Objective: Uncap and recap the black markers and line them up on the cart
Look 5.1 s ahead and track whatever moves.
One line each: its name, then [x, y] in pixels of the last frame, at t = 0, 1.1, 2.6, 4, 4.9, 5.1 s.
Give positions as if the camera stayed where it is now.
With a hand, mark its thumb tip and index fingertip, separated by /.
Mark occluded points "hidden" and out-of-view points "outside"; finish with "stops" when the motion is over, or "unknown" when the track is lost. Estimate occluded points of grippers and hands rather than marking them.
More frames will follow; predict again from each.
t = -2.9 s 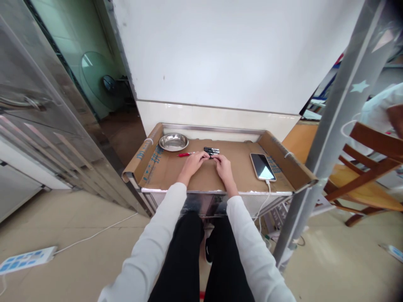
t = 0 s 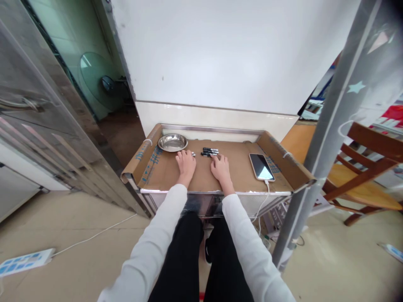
black marker: [209, 154] [210, 154] [209, 156] [194, 156] [186, 160] [186, 160]
left hand: [192, 157]/[192, 155] [205, 158]/[206, 158] [209, 157]/[211, 153] [201, 157]/[201, 155] [204, 155]/[206, 153] [206, 153]/[206, 153]

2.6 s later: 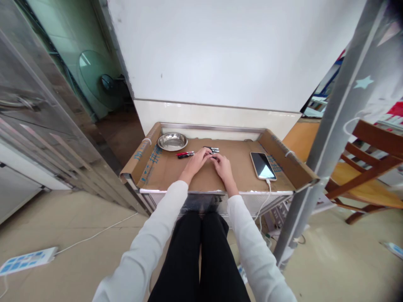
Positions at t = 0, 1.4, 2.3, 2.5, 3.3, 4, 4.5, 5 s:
black marker: [210, 155] [194, 155] [186, 159] stops
left hand: [209, 156]/[211, 152] [201, 156]/[201, 154] [204, 155]/[206, 153] [206, 152]/[206, 152] [209, 154]/[210, 155] [210, 154]/[214, 149] [214, 158]/[213, 157] [210, 155]/[211, 154]
right hand: [213, 158]/[210, 157] [217, 161]/[215, 151] [218, 160]/[216, 155] [218, 159]/[216, 153] [219, 156]/[218, 156] [220, 156]/[215, 155] [225, 156]/[222, 155] [218, 159]/[213, 148]

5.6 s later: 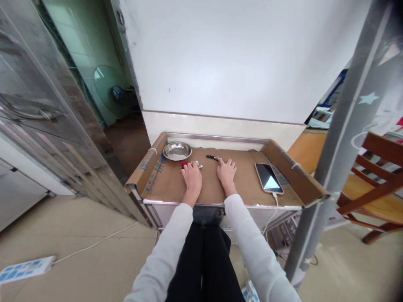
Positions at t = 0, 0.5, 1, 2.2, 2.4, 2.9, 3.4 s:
left hand: [197, 167]/[196, 166] [194, 169]/[194, 165] [202, 169]/[203, 166] [213, 161]/[217, 159] [211, 163]/[218, 157] [213, 165]/[217, 156] [218, 163]/[219, 160]

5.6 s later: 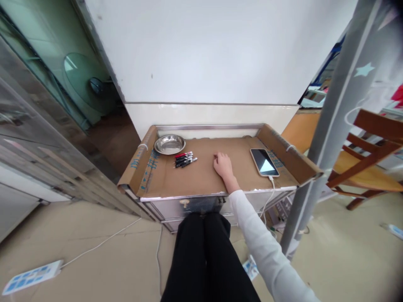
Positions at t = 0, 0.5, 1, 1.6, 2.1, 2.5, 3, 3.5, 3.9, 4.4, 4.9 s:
black marker: [189, 163] [189, 163] [188, 162] [205, 153] [211, 138] [211, 145] [203, 145] [204, 148] stops
right hand: [218, 159]/[215, 156] [218, 158]/[215, 155] [196, 161]/[191, 160] [207, 150]/[207, 151] [214, 139]/[211, 142] [214, 144]/[210, 142] [216, 144]/[214, 142] [209, 147]/[206, 142] [209, 158]/[209, 152] [210, 153]/[209, 154] [213, 151]/[212, 150]

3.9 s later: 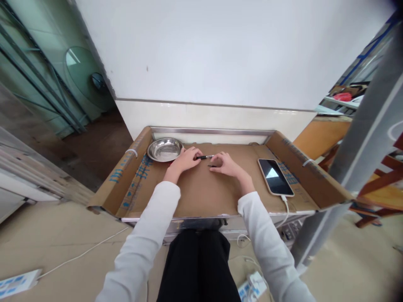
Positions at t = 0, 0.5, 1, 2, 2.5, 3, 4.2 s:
black marker: hidden hidden hidden [190, 167] [210, 156] [214, 151] [206, 160]
left hand: [198, 158]/[202, 157] [205, 162]/[206, 160] [203, 159]/[203, 156] [195, 167]/[196, 165] [214, 159]/[215, 150] [212, 156]/[212, 144] [204, 163]/[208, 164]
right hand: [210, 169]/[209, 161] [211, 163]/[210, 163] [215, 160]/[213, 159] [215, 149]/[211, 151] [216, 149]/[213, 152] [215, 153]/[212, 151] [213, 157]/[214, 154]

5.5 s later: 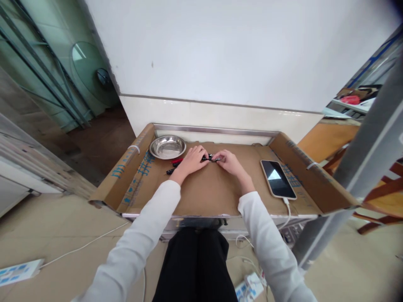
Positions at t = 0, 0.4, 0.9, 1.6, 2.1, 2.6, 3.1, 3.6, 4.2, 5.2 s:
black marker: [177, 169] [177, 169] [180, 171] [215, 153] [208, 147] [214, 166] [206, 162] [208, 170] [207, 166] [208, 163]
left hand: [208, 160]/[207, 158] [179, 179]/[179, 173] [179, 175]/[180, 171] [209, 154]/[212, 145] [198, 146]/[199, 140] [207, 168]/[210, 166] [202, 162]/[206, 159] [212, 174]/[210, 173] [206, 168]/[206, 167] [192, 162]/[195, 159]
right hand: [220, 162]/[213, 160] [219, 158]/[214, 157] [220, 154]/[215, 155] [215, 155]/[213, 152] [218, 154]/[215, 152] [225, 150]/[225, 145] [210, 168]/[207, 163] [215, 178]/[213, 170] [216, 168]/[214, 165] [216, 160]/[212, 160]

